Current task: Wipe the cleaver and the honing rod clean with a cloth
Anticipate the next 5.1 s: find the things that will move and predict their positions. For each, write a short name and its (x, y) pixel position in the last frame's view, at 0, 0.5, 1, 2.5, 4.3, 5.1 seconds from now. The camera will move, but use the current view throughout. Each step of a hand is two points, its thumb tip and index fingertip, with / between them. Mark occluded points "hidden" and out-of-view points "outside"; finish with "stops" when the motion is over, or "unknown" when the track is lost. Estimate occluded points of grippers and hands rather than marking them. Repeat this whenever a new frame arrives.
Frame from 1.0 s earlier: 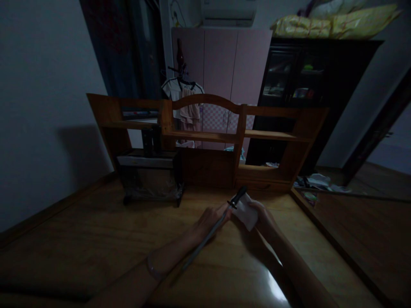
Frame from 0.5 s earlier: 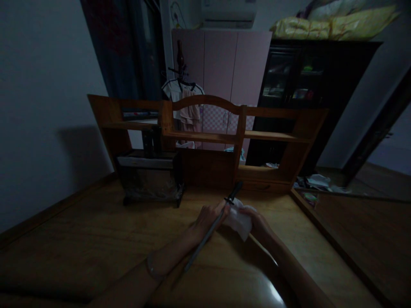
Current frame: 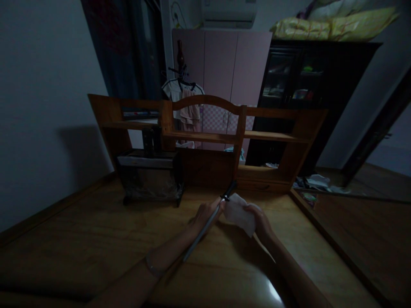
steel honing rod with black handle: (211, 221) (214, 224) (214, 225) (218, 239) hidden (213, 207)
white wiping cloth: (238, 217) (238, 216) (237, 215) (241, 216) (259, 200) (241, 211)
left hand: (223, 203)/(224, 207) (226, 209)/(227, 206) (227, 212)/(227, 210) (232, 227)/(230, 223) unknown

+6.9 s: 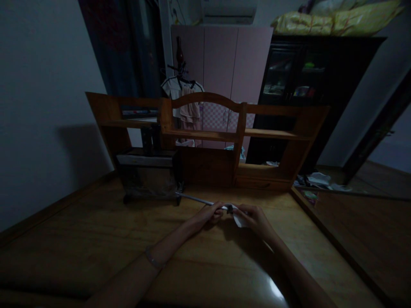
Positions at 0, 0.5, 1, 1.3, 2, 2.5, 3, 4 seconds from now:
white wiping cloth: (238, 217) (242, 213) (243, 214) (245, 217) (236, 205) (251, 201) stops
left hand: (223, 202)/(215, 213) (221, 200)/(213, 209) (221, 202)/(211, 209) (221, 202)/(211, 209) (215, 197)/(207, 205) (213, 194)/(206, 204) (217, 195)/(210, 206) (220, 197)/(212, 207)
right hand: (237, 211)/(233, 215) (240, 206)/(237, 211) (244, 202)/(242, 212) (245, 204)/(245, 216) (237, 216)/(235, 195) (256, 195)/(250, 200) (260, 193)/(245, 200) (255, 199)/(253, 198)

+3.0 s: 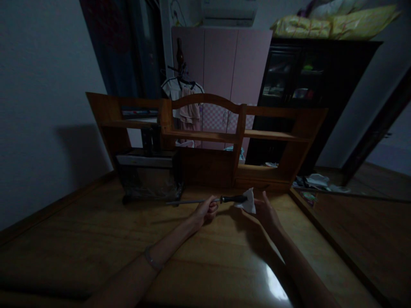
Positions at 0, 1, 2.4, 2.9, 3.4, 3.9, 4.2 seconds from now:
white wiping cloth: (249, 202) (250, 204) (253, 201) (235, 206) (230, 208) stops
right hand: (259, 193)/(245, 201) (254, 200)/(252, 199) (260, 196)/(254, 195) (242, 207)/(238, 201) (234, 214)/(229, 202) (239, 209)/(231, 206) (235, 214)/(229, 202)

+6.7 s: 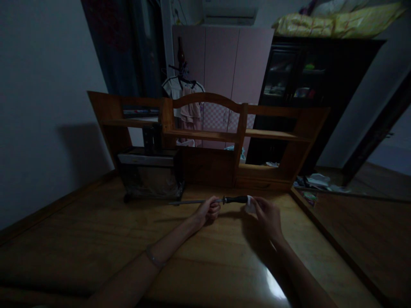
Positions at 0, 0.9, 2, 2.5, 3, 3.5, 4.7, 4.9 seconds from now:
white wiping cloth: (250, 204) (250, 204) (250, 197) (235, 205) (232, 203) (241, 201) (238, 206) (238, 205)
right hand: (254, 200)/(249, 199) (253, 198)/(249, 199) (258, 197)/(253, 195) (240, 213)/(240, 210) (237, 211)/(230, 203) (246, 206)/(240, 201) (242, 208)/(236, 201) (242, 208)/(237, 201)

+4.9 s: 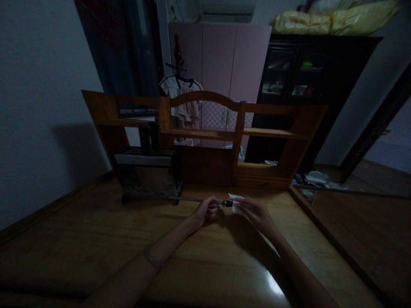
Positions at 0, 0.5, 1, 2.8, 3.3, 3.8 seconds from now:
white wiping cloth: (236, 204) (246, 200) (247, 201) hidden hidden (323, 227)
right hand: (241, 206)/(235, 199) (249, 198)/(246, 198) (250, 198)/(245, 198) unknown

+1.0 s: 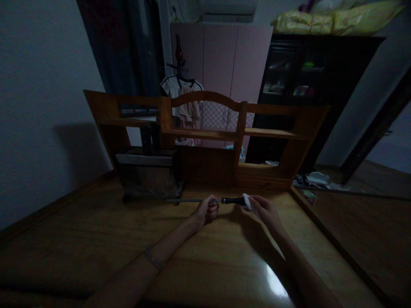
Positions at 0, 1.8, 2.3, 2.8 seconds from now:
white wiping cloth: (248, 202) hidden hidden (326, 229)

